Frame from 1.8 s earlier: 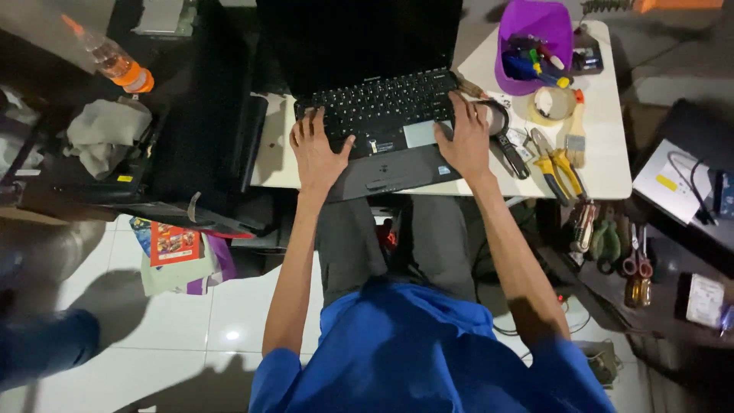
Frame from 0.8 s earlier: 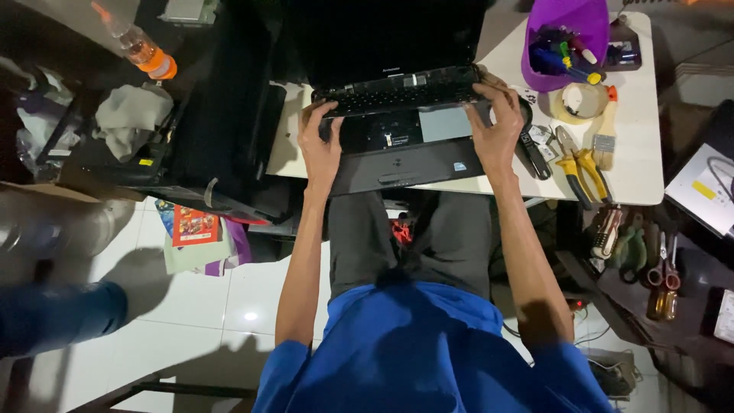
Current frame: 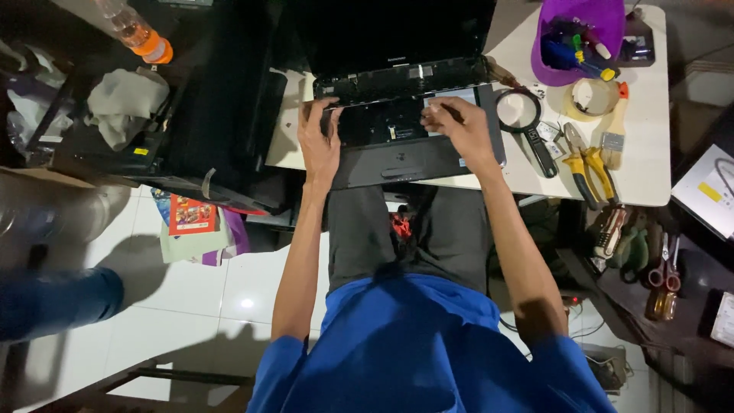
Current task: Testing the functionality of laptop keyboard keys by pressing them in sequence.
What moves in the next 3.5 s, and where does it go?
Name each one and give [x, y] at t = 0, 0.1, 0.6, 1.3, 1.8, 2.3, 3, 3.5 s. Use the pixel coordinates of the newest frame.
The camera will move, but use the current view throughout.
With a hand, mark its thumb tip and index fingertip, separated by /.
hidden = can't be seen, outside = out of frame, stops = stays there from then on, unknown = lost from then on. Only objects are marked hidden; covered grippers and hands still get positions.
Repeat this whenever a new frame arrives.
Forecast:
left hand: [334, 106]/[338, 101] [335, 109]/[338, 101] [332, 105]/[335, 96] [334, 105]/[332, 94] [337, 105]/[306, 99] [351, 111]/[368, 116] [397, 116]/[395, 113] [400, 116]/[395, 115]
right hand: [430, 105]/[427, 100] [422, 103]/[419, 100] [411, 99]/[413, 102] [403, 110]/[404, 107] stops

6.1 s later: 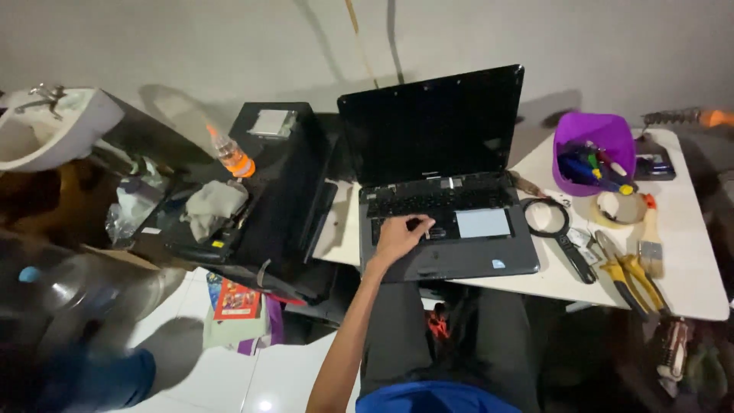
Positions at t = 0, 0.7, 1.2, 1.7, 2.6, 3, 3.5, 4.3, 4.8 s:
black magnifying glass: [556, 232] [556, 232] [556, 232] [556, 232] [556, 232] [556, 232] [556, 232] [553, 227] [527, 240]

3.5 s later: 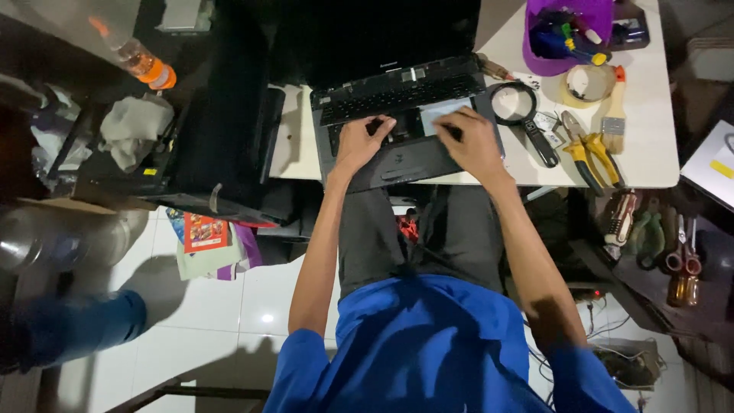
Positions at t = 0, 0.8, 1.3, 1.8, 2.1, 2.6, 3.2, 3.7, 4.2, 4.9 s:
black magnifying glass: [522, 117] [523, 114] [495, 129] [427, 152] [416, 154] [419, 154] [526, 114] [518, 114] stops
right hand: [437, 128]/[436, 122] [530, 128]/[544, 117] [504, 148]/[516, 133] [444, 167]/[447, 153] [433, 166]/[435, 153] [436, 167]/[438, 154] [528, 137]/[539, 117] [521, 132]/[530, 115] [450, 137]/[450, 134] [405, 123]/[410, 124]

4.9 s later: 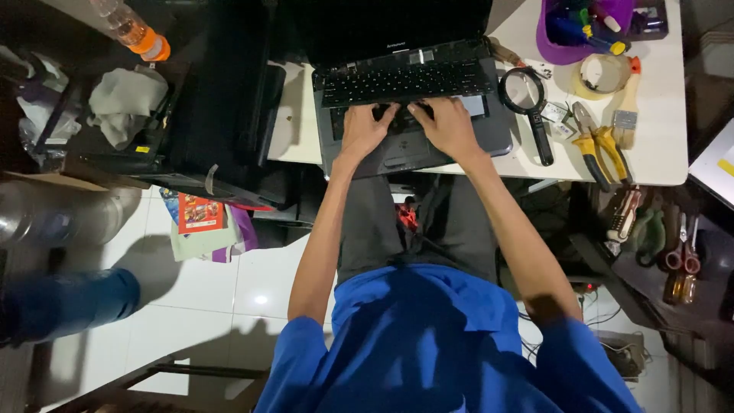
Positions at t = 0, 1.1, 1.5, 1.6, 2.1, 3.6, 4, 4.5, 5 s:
right hand: [412, 108]/[417, 109] [411, 107]/[428, 119] [406, 106]/[430, 121] [408, 107]/[432, 122] [411, 110]/[418, 112] [411, 113]/[419, 114] [415, 114]/[419, 111] [414, 114]/[418, 114] [414, 116]/[422, 118]

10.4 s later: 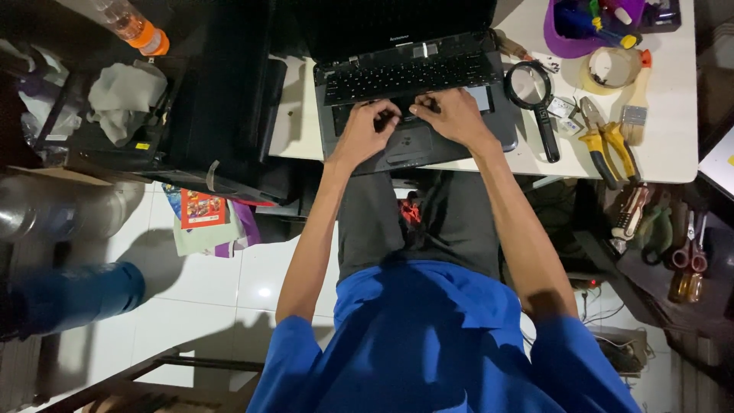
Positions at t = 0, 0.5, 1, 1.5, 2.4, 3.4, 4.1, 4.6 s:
left hand: [397, 119]/[403, 114] [401, 117]/[404, 114] [399, 117]/[403, 111] [409, 134]/[401, 115] [414, 156]/[399, 116] [413, 150]/[398, 103] [398, 102]/[391, 119] [401, 102]/[391, 122]
right hand: [409, 109]/[418, 108] [412, 108]/[418, 106] [412, 108]/[419, 107] [422, 118]/[425, 113] [420, 117]/[418, 109] [424, 109]/[435, 118] [485, 116]/[482, 109] [534, 114]/[551, 95]

